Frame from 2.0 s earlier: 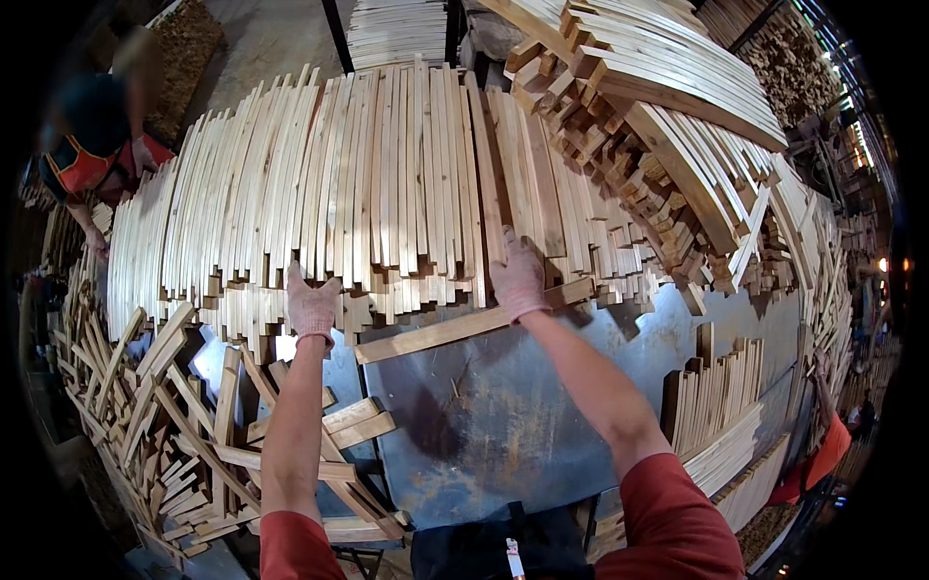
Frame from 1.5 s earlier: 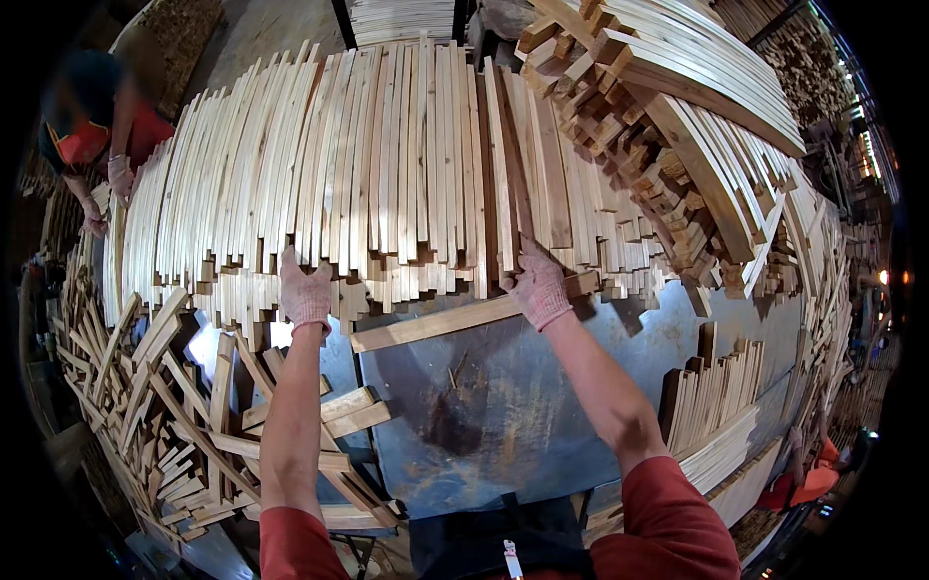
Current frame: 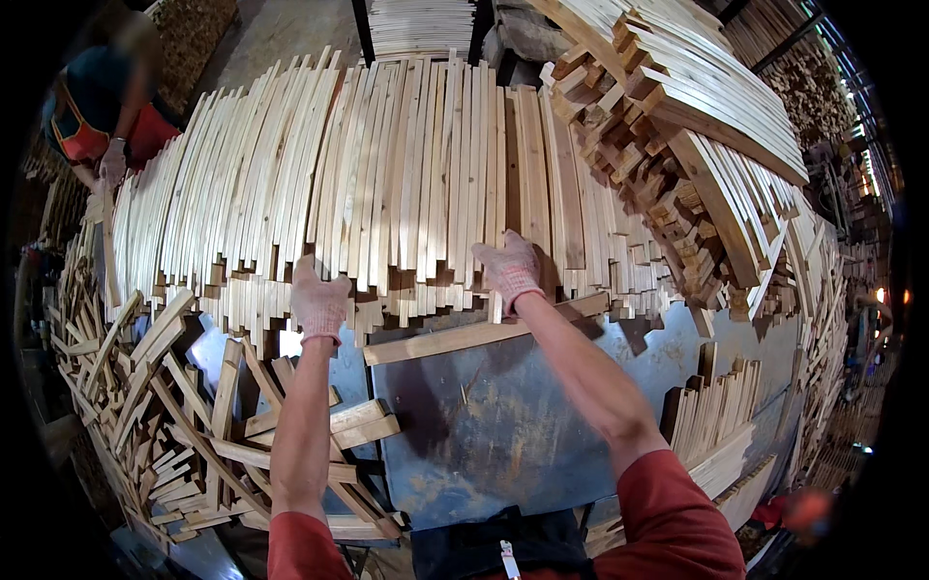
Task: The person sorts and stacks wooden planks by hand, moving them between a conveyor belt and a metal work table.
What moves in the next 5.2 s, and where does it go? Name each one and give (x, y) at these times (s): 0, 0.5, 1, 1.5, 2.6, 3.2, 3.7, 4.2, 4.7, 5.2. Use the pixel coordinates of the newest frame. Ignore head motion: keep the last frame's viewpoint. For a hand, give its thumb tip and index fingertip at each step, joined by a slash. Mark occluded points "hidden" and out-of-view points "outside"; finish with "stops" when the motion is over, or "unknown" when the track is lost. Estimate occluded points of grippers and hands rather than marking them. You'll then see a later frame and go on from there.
wide bundle of pale wooden slats: (414, 171) (424, 260) (428, 261) (418, 280) (532, 452) (692, 457) (697, 436) (699, 441) (704, 445) (700, 448)
left hand: (336, 278)/(315, 260) (363, 385)/(327, 349) (344, 309)/(316, 279) (346, 341)/(328, 303) (444, 514)/(408, 462) (674, 499)/(672, 447) (692, 412)/(699, 380) (698, 444)/(704, 416) (704, 466)/(714, 441) (695, 465)/(704, 433)
right hand: (480, 250)/(505, 238) (499, 343)/(530, 318) (479, 291)/(505, 293) (476, 310)/(497, 321) (580, 494)/(584, 488) (681, 503)/(672, 498) (685, 480)/(678, 490) (686, 486)/(682, 491) (688, 486)/(680, 489) (692, 481)/(684, 488)

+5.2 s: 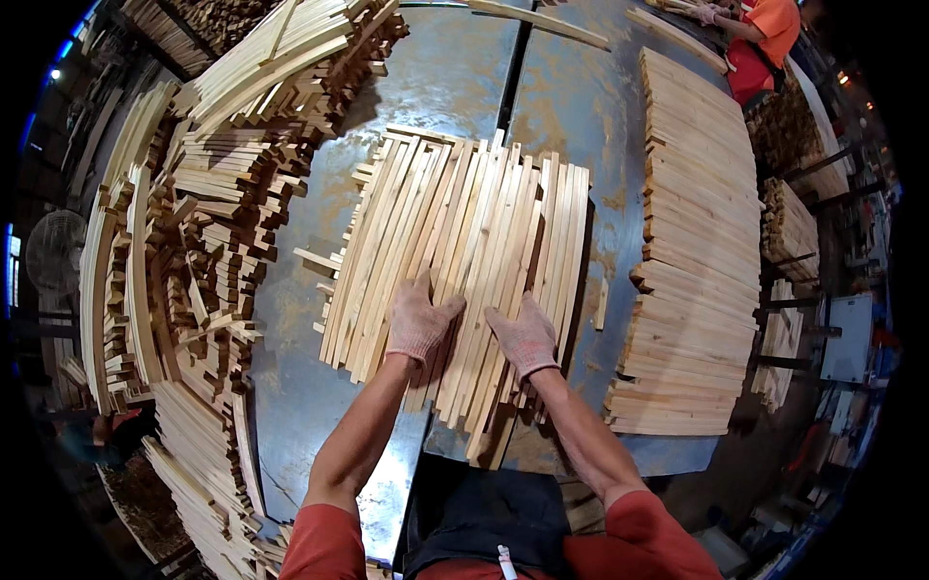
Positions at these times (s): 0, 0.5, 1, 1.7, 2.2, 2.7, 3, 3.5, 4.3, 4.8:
wide bundle of pale wooden slats: (457, 273) (480, 264) (461, 196) (476, 196) stops
small bundle of pale wooden slats: (186, 487) (186, 487) (186, 487) (186, 487) (186, 487) (186, 487) (186, 487) (186, 487) (195, 491) (220, 489)
left hand: (461, 302)/(424, 270) (475, 300)/(440, 286) (514, 248)/(490, 246) (349, 287)/(338, 282) (371, 278)/(363, 279) (355, 439)/(351, 426) (284, 514)/(282, 508) (241, 531)/(231, 539) (251, 529)/(239, 526) (262, 521)/(261, 522)
right hand: (490, 311)/(534, 296) (516, 274)/(530, 261) (490, 181)/(516, 155) (552, 341)/(565, 330) (545, 328)/(546, 321) (477, 394)/(481, 389) (341, 474)/(348, 460) (260, 498)/(260, 495) (216, 508)/(213, 477) (239, 496)/(248, 480)

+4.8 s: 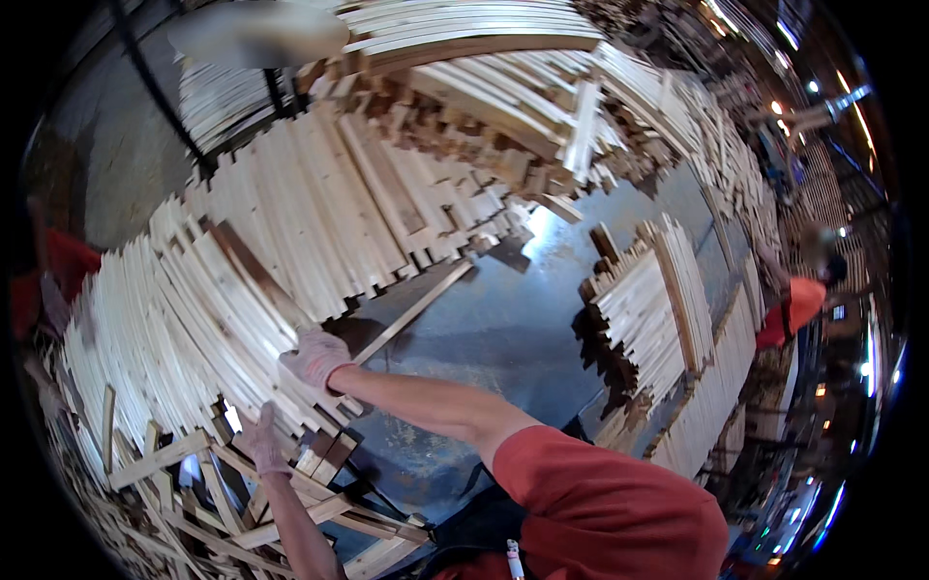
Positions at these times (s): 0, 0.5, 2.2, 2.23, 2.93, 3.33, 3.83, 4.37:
small bundle of pale wooden slats: (244, 322) (369, 401) (661, 313) (666, 314) (657, 308) stops
single brownish wooden plank: (411, 313) (411, 313) (411, 313) (411, 313) (394, 327) (389, 347) (304, 248) (304, 248)
wide bundle of knotty wooden slats: (312, 210) (312, 210) (312, 210) (312, 210) (312, 210) (312, 210) (312, 210) (293, 242)
left hand: (266, 403)/(241, 398) (404, 482)/(351, 459) (651, 378)/(639, 377) (650, 376)/(639, 376) (379, 366)/(363, 346) (353, 394)/(345, 390) (277, 348)/(254, 342) (286, 375)/(266, 370)
right hand: (285, 355)/(306, 343) (417, 426)/(426, 405) (680, 362)/(685, 349) (679, 362)/(684, 349) (544, 439)/(535, 426) (508, 421)/(499, 414) (416, 293)/(426, 261) (411, 278)/(420, 243)

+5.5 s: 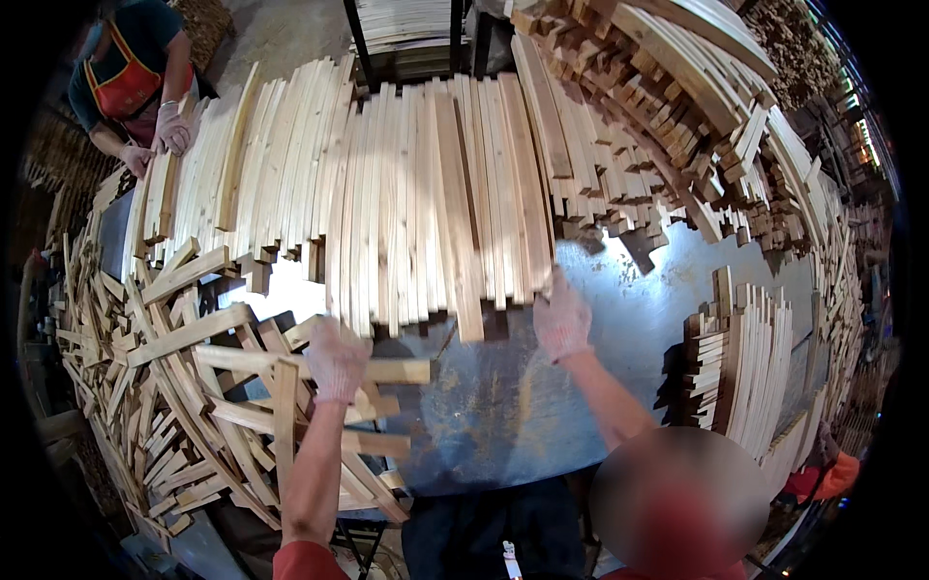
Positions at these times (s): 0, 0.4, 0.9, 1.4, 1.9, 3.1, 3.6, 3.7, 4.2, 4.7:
single brownish wooden plank: (456, 215) (458, 284) (457, 283) (459, 285) (458, 286) (459, 315) (462, 335) (466, 351) (510, 428) (453, 559)
wide bundle of knotty wooden slats: (438, 206) (438, 269) (434, 270) (439, 269) (439, 269) (443, 302) (434, 320) (433, 335) (451, 422) (405, 548)
left hand: (364, 343)/(340, 330) (376, 426)/(348, 409) (343, 359)/(328, 358) (345, 310)/(327, 317) (347, 313)/(337, 308) (362, 346)/(357, 330) (355, 361)/(355, 352) (355, 379)/(358, 366) (386, 488)/(364, 453) outside
right hand: (544, 299)/(559, 268) (543, 385)/(564, 354) (559, 299)/(575, 273) (538, 302)/(555, 276) (531, 292)/(551, 278) (537, 305)/(553, 326) (540, 324)/(543, 329) (550, 334)/(549, 340) (593, 371)/(588, 359) (538, 469)/(518, 442)

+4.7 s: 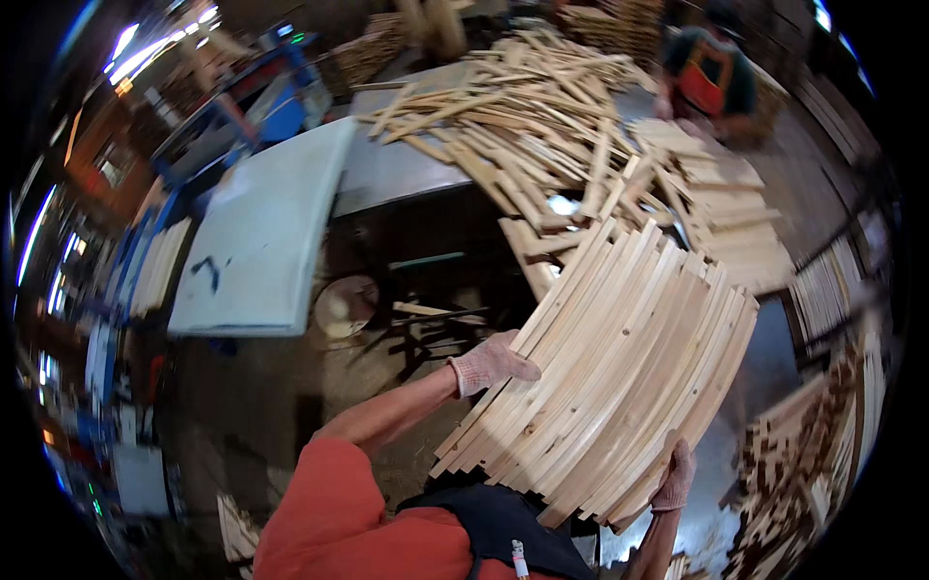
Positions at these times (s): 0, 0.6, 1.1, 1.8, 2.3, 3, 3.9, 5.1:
single brownish wooden plank: (646, 399) (365, 328) (267, 301) (236, 247) stops
wide bundle of knotty wooden slats: (610, 370) (379, 319) (292, 306) (261, 254) (242, 250) (222, 253) (206, 257) (212, 257)
left hand: (537, 375)/(544, 345) (274, 360)/(283, 350) (223, 321)/(232, 324) (206, 247)/(209, 254) (188, 283)/(197, 275) (176, 293)/(184, 280) (164, 295)/(168, 281) (135, 291)/(130, 285)
right hand: (682, 442)/(674, 433) (435, 332)/(447, 329) (298, 285)/(311, 285) (254, 227)/(274, 231) (197, 302)/(214, 294) (186, 287)/(203, 284) (187, 252)/(200, 253) (243, 248)/(244, 231)

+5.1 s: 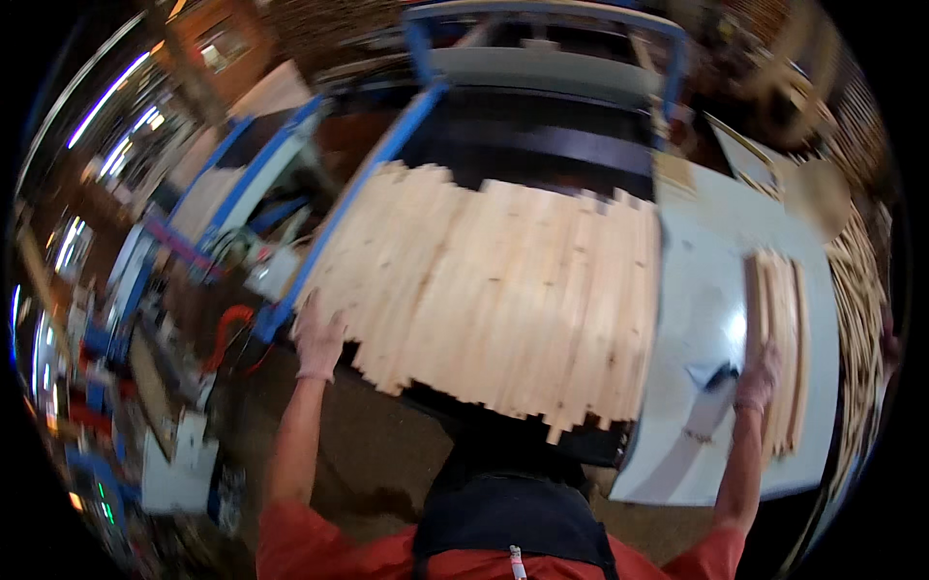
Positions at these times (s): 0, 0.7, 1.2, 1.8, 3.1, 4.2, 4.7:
narrow bundle of wooden slats: (777, 348) (777, 348) (777, 348) (777, 348) (741, 361) (708, 370) (595, 359)
left hand: (329, 323)/(304, 299) (270, 296)/(249, 275) (350, 396)/(361, 382) (478, 453)/(497, 443) (742, 384)/(721, 363) (687, 405)/(673, 370) (548, 393)/(522, 354)
right hand: (744, 356)/(755, 334) (661, 307)/(676, 297) (640, 350)/(663, 333) (628, 428)/(654, 409) (784, 384)/(792, 379) (754, 381)/(755, 397) (635, 390)/(649, 403)

